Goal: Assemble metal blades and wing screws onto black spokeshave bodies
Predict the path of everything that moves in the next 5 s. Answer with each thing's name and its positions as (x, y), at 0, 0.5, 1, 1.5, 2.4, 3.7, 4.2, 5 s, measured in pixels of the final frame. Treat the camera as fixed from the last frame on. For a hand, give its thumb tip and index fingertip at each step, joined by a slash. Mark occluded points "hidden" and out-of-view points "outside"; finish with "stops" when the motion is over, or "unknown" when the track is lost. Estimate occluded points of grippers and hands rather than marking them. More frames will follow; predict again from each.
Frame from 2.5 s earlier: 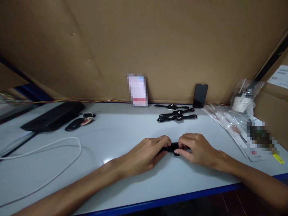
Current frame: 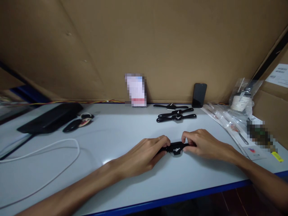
right hand: (184, 149)/(181, 146) (176, 153)/(173, 157) (180, 151)/(169, 150) (179, 151)/(172, 150) (175, 153)/(176, 151) (176, 152)/(171, 144) (176, 151)/(171, 146) (175, 152)/(173, 151)

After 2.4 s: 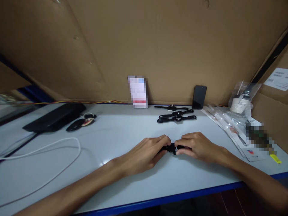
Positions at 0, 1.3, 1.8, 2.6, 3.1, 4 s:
left hand: (164, 150)/(169, 149) (164, 149)/(168, 149) (163, 149)/(168, 149) (164, 149)/(168, 149) (161, 146)/(166, 144) (162, 145)/(171, 137)
right hand: (175, 153)/(176, 151) (176, 153)/(171, 145) (176, 152)/(171, 147) (175, 152)/(173, 151) (188, 129)/(188, 129) (179, 140)/(177, 141)

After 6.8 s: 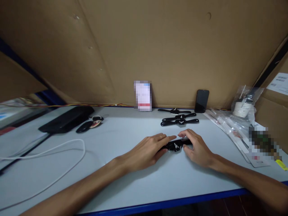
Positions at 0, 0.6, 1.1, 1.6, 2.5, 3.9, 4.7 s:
black spokeshave body: (176, 144) (174, 145) (174, 144) (175, 143) (173, 137) (109, 128) (109, 128)
black spokeshave body: (181, 122) (181, 122) (181, 122) (181, 122) (181, 122) (179, 122) (178, 128)
small metal wing screw: (177, 147) hidden hidden hidden hidden (140, 120) (140, 120)
left hand: (165, 147)/(178, 138) (166, 149)/(173, 142) (166, 151)/(175, 141) (166, 150)/(175, 141) (165, 145)/(171, 137) (151, 128)/(157, 123) (177, 172)/(186, 148)
right hand: (185, 144)/(179, 138) (177, 145)/(180, 143) (179, 147)/(176, 150) (180, 146)/(177, 151) (180, 155)/(169, 154) (189, 123)/(183, 120) (186, 131)/(182, 131)

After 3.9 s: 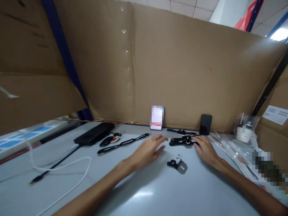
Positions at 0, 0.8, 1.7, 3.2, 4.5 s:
black spokeshave body: (186, 143) (185, 149) (186, 160) (182, 165) (182, 165)
left hand: (162, 147)/(168, 142) (185, 196)/(193, 170) (159, 147)/(160, 136) (174, 167)/(181, 167) (169, 165)/(183, 163)
right hand: (195, 145)/(190, 141) (192, 153)/(188, 152) (185, 161)/(189, 158) (186, 161)/(186, 164) (186, 161)/(185, 164)

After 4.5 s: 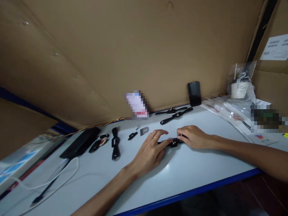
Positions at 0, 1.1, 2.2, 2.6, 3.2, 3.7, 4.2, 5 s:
left hand: (161, 147)/(174, 140) (159, 148)/(175, 140) (159, 148)/(178, 141) (159, 149)/(178, 143) (157, 147)/(174, 140) (159, 146)/(172, 139) (169, 151)/(178, 143) (149, 135)/(153, 134)
right hand: (178, 137)/(179, 140) (178, 137)/(178, 140) (178, 138)/(178, 141) (177, 138)/(179, 140) (177, 138)/(179, 140) (177, 138)/(179, 140) (177, 138)/(179, 140) (181, 133)/(182, 135)

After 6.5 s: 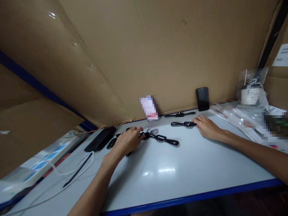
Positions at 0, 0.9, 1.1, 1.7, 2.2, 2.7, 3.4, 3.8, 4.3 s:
black spokeshave body: (161, 139) (167, 141) (164, 140) (145, 138) stops
black spokeshave body: (189, 124) (188, 124) (188, 124) (187, 125) (177, 144) (178, 149) (177, 142) (179, 139) (180, 138)
left hand: (143, 134)/(144, 133) (170, 142)/(175, 136) (164, 141)/(172, 131) (143, 140)/(150, 133) (174, 148)/(179, 145) (176, 152)/(179, 150) (169, 140)/(171, 143) (171, 145)/(172, 152) (165, 145)/(179, 138)
right hand: (198, 126)/(192, 124) (200, 126)/(193, 125) (200, 126)/(193, 125) (200, 128)/(191, 127) (190, 146)/(180, 144) (189, 146)/(180, 146) (190, 142)/(187, 145) (192, 140)/(189, 142) (193, 140)/(189, 141)

